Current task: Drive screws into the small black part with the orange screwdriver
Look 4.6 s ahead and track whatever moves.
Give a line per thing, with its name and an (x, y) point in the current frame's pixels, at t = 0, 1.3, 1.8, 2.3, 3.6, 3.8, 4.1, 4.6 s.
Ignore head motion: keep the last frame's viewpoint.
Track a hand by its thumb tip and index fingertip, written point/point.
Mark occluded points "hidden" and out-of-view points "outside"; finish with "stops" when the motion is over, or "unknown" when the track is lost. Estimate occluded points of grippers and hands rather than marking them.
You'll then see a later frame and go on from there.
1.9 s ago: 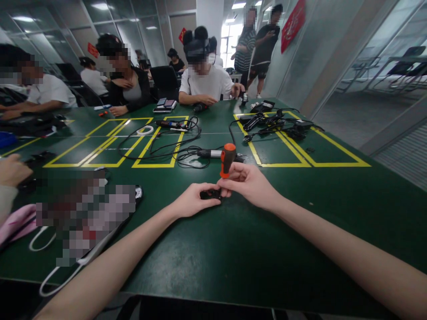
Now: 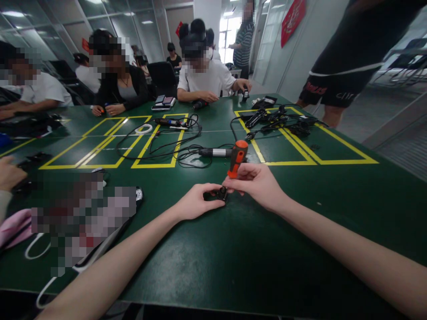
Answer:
orange and black screwdriver: (236, 160) (228, 161) (234, 162) (234, 162) (225, 167) stops
left hand: (225, 205)/(229, 196) (215, 188)/(226, 195) (219, 201)/(228, 198) (219, 201)/(227, 200) (224, 198)/(225, 194) stops
right hand: (220, 185)/(227, 182) (222, 185)/(223, 175) (221, 186)/(224, 182) (223, 189)/(224, 179) (222, 187)/(233, 184) stops

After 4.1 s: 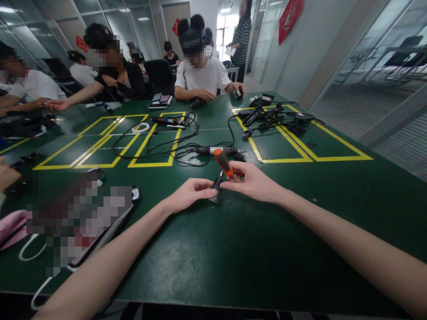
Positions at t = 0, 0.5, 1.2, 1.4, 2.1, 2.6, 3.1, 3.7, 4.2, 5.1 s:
orange and black screwdriver: (225, 164) (223, 167) (214, 183) (216, 184) (225, 160) (232, 155) (230, 161) (231, 159) (239, 158) (226, 160)
small black plastic part: (216, 188) (216, 188) (215, 195) (215, 196) (204, 182) (204, 184) (205, 184) (208, 186) (212, 189) (212, 191)
left hand: (220, 194)/(221, 193) (220, 195)/(220, 195) (219, 192)/(219, 198) (217, 191)/(217, 200) (213, 190)/(211, 183) (211, 192)/(210, 183) (211, 192)/(211, 182) (216, 196)/(211, 185) (222, 199)/(214, 190) (220, 200)/(218, 191)
right hand: (218, 186)/(228, 182) (218, 189)/(227, 184) (225, 193)/(227, 192) (225, 192)/(227, 192) (226, 173)/(230, 176) (222, 173)/(227, 172) (216, 179)/(222, 178) (214, 182)/(223, 181) (218, 179)/(221, 180) (214, 180)/(220, 184)

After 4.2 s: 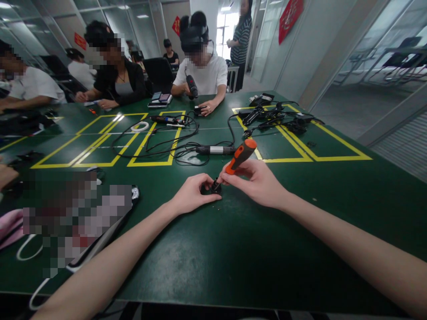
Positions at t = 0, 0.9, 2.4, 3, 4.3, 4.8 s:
orange and black screwdriver: (240, 157) (226, 160) (228, 158) (230, 162) (230, 157) (226, 160)
right hand: (218, 178)/(221, 180) (214, 179)/(220, 183) (217, 178)/(216, 171) (217, 180)/(216, 178) stops

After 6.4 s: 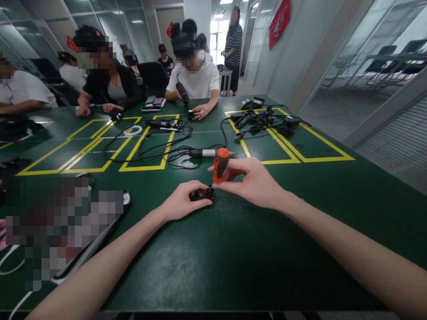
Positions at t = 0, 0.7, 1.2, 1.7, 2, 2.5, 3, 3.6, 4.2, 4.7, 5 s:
orange and black screwdriver: (220, 167) (223, 161) (222, 161) (221, 164) (217, 163) (225, 161) (218, 163) (222, 159) (222, 160) (225, 158) (219, 161)
right hand: (213, 185)/(208, 180) (219, 183)/(206, 170) (217, 184)/(204, 167) (215, 182)/(201, 175) (211, 184)/(207, 167) (217, 182)/(211, 176) (213, 184)/(214, 171) (215, 181)/(210, 174) (215, 181)/(210, 176) (217, 180)/(210, 175) (215, 183)/(214, 172)

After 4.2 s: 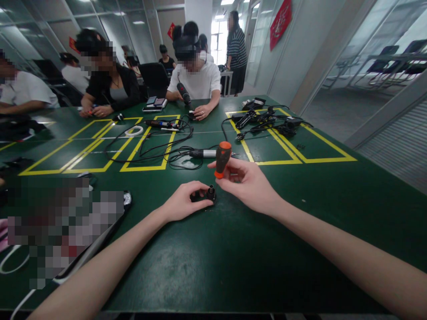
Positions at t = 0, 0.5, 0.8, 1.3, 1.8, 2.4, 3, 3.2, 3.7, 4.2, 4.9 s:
right hand: (216, 181)/(211, 176) (218, 181)/(211, 176) (216, 183)/(215, 173) (216, 183)/(210, 172) (217, 181)/(209, 180) (218, 186)/(216, 171) (216, 186)/(210, 161) (216, 188)/(205, 160) (209, 183)/(203, 158) (209, 181)/(218, 169) (208, 183)/(221, 167)

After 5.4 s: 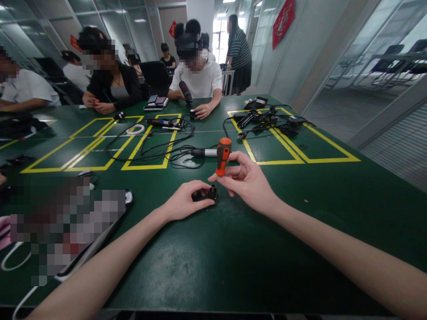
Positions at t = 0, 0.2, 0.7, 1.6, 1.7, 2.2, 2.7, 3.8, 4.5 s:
right hand: (210, 180)/(224, 166) (211, 179)/(222, 166) (210, 181)/(218, 167) (213, 180)/(215, 182) (213, 180)/(212, 181) (209, 180)/(208, 187) (210, 178)/(206, 186) (206, 183)/(214, 174) (215, 179)/(214, 179)

